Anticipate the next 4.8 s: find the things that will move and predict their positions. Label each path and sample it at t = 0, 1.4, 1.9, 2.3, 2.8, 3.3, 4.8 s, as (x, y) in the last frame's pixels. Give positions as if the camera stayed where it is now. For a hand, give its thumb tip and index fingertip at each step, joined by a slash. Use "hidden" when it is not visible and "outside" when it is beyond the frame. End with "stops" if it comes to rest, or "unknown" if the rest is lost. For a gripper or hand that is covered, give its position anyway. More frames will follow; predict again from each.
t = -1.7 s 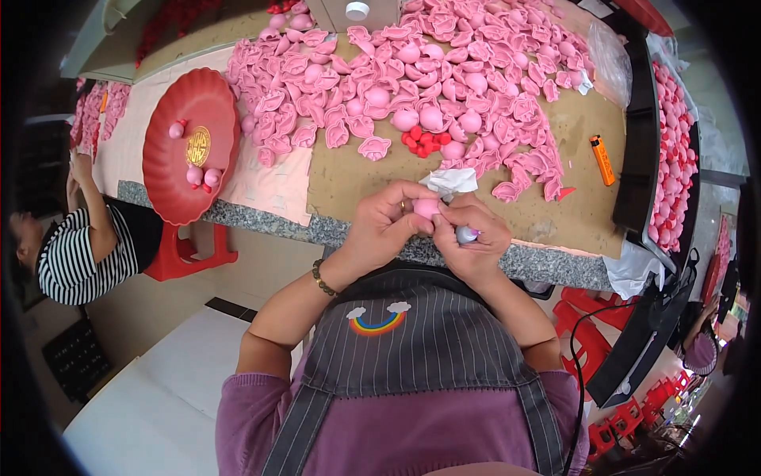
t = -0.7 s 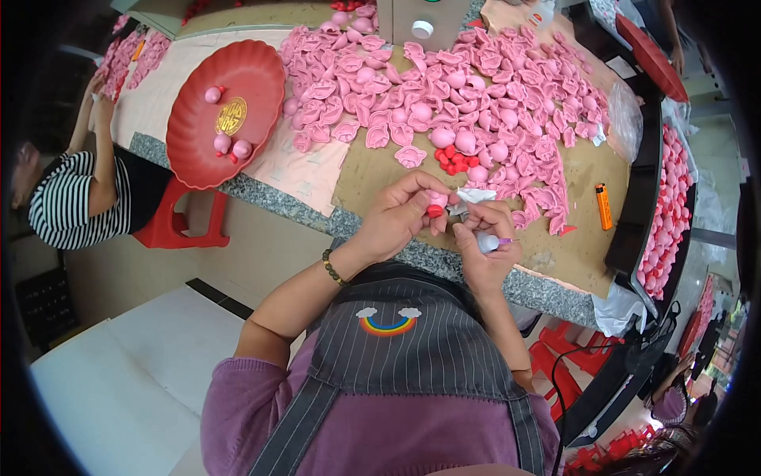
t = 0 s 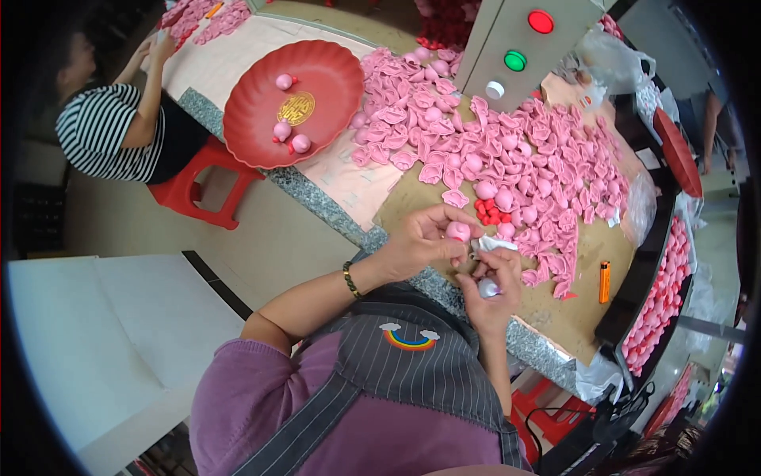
pink round toy with red feet: (458, 232) (470, 248) (466, 255) (464, 257) (464, 251) (465, 253) (468, 260)
glue bottle with purple tip: (489, 287) (504, 277) (497, 287) (492, 290) (493, 284) (498, 276) (486, 281)
left hand: (461, 245)/(474, 223) (468, 259)/(483, 240) (466, 267)/(478, 247) (461, 266)/(475, 254) (466, 263)/(474, 251) (469, 271)/(472, 245) (465, 262)/(492, 239)
right hand: (465, 274)/(481, 254) (480, 256)/(487, 244) (472, 265)/(480, 259) (470, 267)/(477, 265) (472, 263)/(477, 260) (478, 259)/(480, 250) (448, 268)/(469, 246)

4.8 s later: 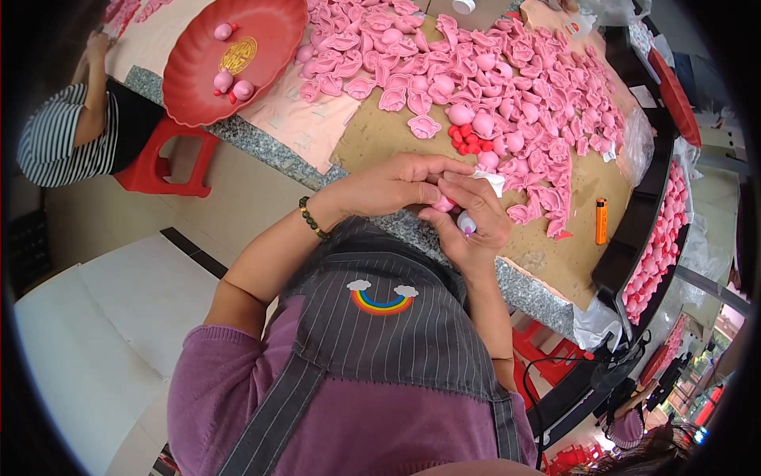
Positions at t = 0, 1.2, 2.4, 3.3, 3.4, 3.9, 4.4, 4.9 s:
pink round toy with red feet: (445, 199) (433, 166) (429, 203) (433, 199) (441, 197) (445, 203) stops
glue bottle with purple tip: (467, 223) (476, 209) (462, 230) (473, 226) (480, 223) (481, 231) stops
crumpled white tissue: (490, 181) (459, 191) (448, 209) (453, 206) (462, 208) stops
left hand: (441, 201)/(472, 173) (433, 176)/(439, 160) (430, 211)/(445, 200) (432, 210)/(443, 188) (439, 207)/(451, 188) (441, 214)/(456, 195) stops
right hand: (422, 209)/(444, 182) (471, 201)/(472, 183) (446, 218)/(457, 216) (452, 215)/(458, 205) (461, 210)/(466, 201) (459, 214)/(463, 205) stops

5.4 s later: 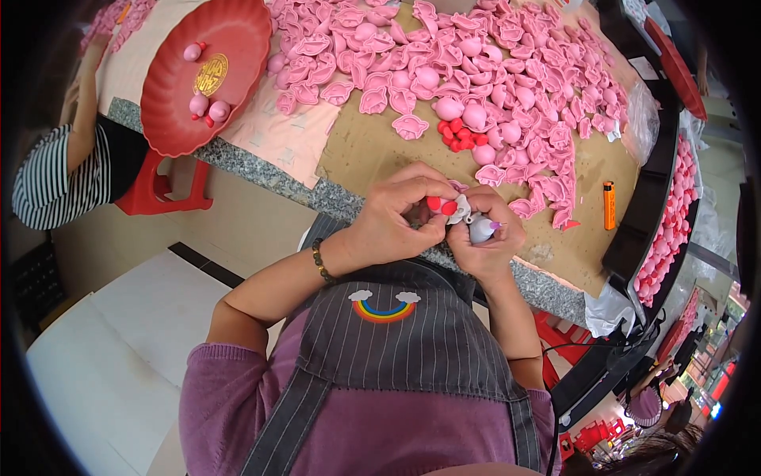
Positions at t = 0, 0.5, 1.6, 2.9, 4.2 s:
glue bottle with purple tip: (482, 230) (482, 229) (482, 230) (482, 230) (470, 219)

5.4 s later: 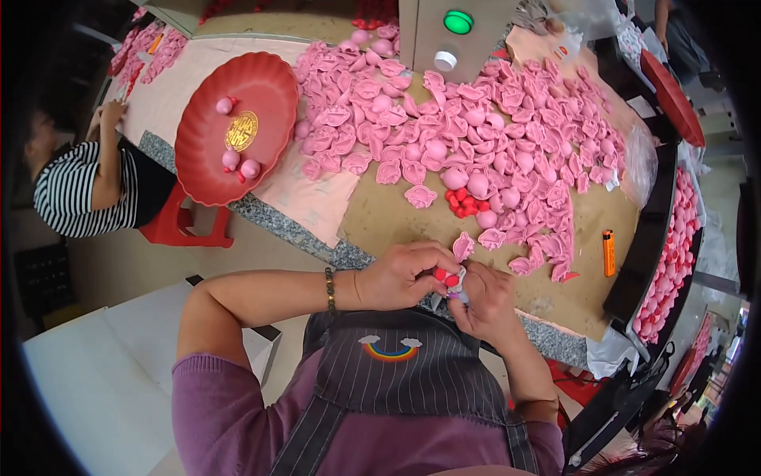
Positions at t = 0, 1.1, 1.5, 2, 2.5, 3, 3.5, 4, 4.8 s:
pink round toy with red feet: (448, 277) (399, 244) (389, 245) (408, 250) (407, 262) (441, 259) (440, 242) (404, 225) (278, 115)
glue bottle with purple tip: (460, 295) hidden hidden hidden hidden (465, 288) (522, 305) (488, 281) (463, 260)
crumpled white tissue: (455, 282) hidden hidden (420, 267) (439, 270) (459, 273) (505, 258) (525, 262) (525, 262)
left hand: (439, 286)/(455, 272) (406, 254)/(410, 240) (399, 255)/(398, 244) (413, 261)/(424, 245) (414, 266)/(423, 252) (440, 264)/(450, 250) (441, 252)/(446, 236) (398, 231)/(402, 213) (311, 180)/(317, 156)
right hand: (459, 296)/(467, 283) (430, 277)/(439, 270) (424, 283)/(437, 273) (432, 284)/(444, 277) (432, 287)/(444, 281) (462, 285)/(468, 272) (521, 294)/(529, 263) (473, 265)/(481, 251) (464, 243)/(462, 231)

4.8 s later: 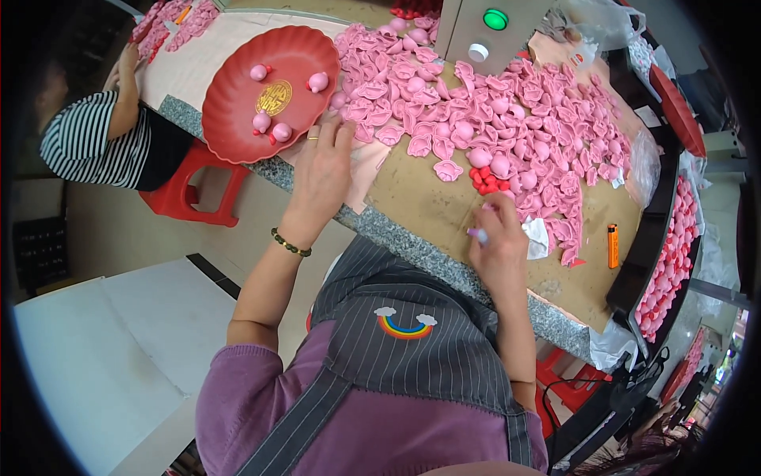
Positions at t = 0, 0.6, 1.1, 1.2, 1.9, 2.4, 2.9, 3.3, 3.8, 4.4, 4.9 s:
glue bottle with purple tip: (479, 236) (472, 213) (505, 224) (508, 230) (511, 255) (516, 253) (514, 259) (503, 233) (504, 218) (513, 251) (491, 261)
pink toy half shell: hidden (420, 184) (436, 197) (441, 198) (462, 215) (478, 219) (479, 226) (441, 171) (437, 151) (476, 220) (471, 232)
red plastic feet piece: hidden (462, 190) (482, 199) (479, 208) (480, 232) (489, 229) (492, 234) (485, 210) (475, 178) (464, 214) (461, 222)
left hand: (341, 148)/(350, 125) (415, 187)/(422, 170) (432, 200)/(442, 186) (438, 200)/(448, 187) (459, 217)/(468, 205) (475, 223)/(481, 209) (473, 236)/(482, 220) (444, 179)/(448, 164) (441, 166)/(449, 154) (465, 228)/(477, 203) (453, 227)/(477, 215)
right hand: (481, 221)/(481, 208) (486, 211)/(469, 186) (484, 210)/(485, 201) (475, 214)/(485, 207) (478, 241)/(484, 224) (483, 235)/(495, 222) (483, 239)/(499, 231) (470, 220)/(472, 209) (477, 204)/(485, 185) (485, 230)/(488, 213) (471, 240)/(479, 228)

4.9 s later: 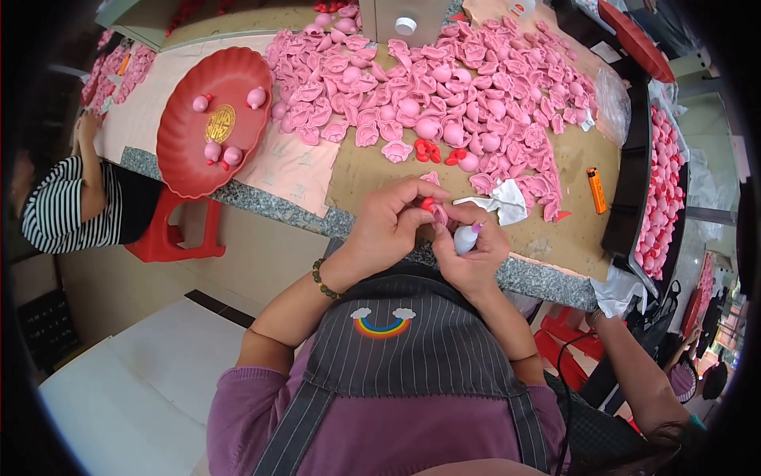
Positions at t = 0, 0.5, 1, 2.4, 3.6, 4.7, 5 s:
glue bottle with purple tip: (466, 238) (466, 201) (466, 219) (505, 237) (494, 241) stops
pink toy half shell: (439, 213) (404, 190) (425, 206) (433, 202) (437, 210) stops
red plastic feet piece: (427, 205) (388, 182) (410, 200) (421, 203) stops
left hand: (420, 211)/(443, 193) (394, 191)/(399, 168) (412, 212)/(419, 182) (420, 212)/(431, 189) (426, 219)/(436, 196) stops
right hand: (440, 221)/(445, 208) (432, 198)/(431, 174) (429, 210)/(428, 195) (488, 245)/(503, 224) (474, 243)/(492, 226) (476, 239)/(493, 224) (478, 238)/(493, 224)

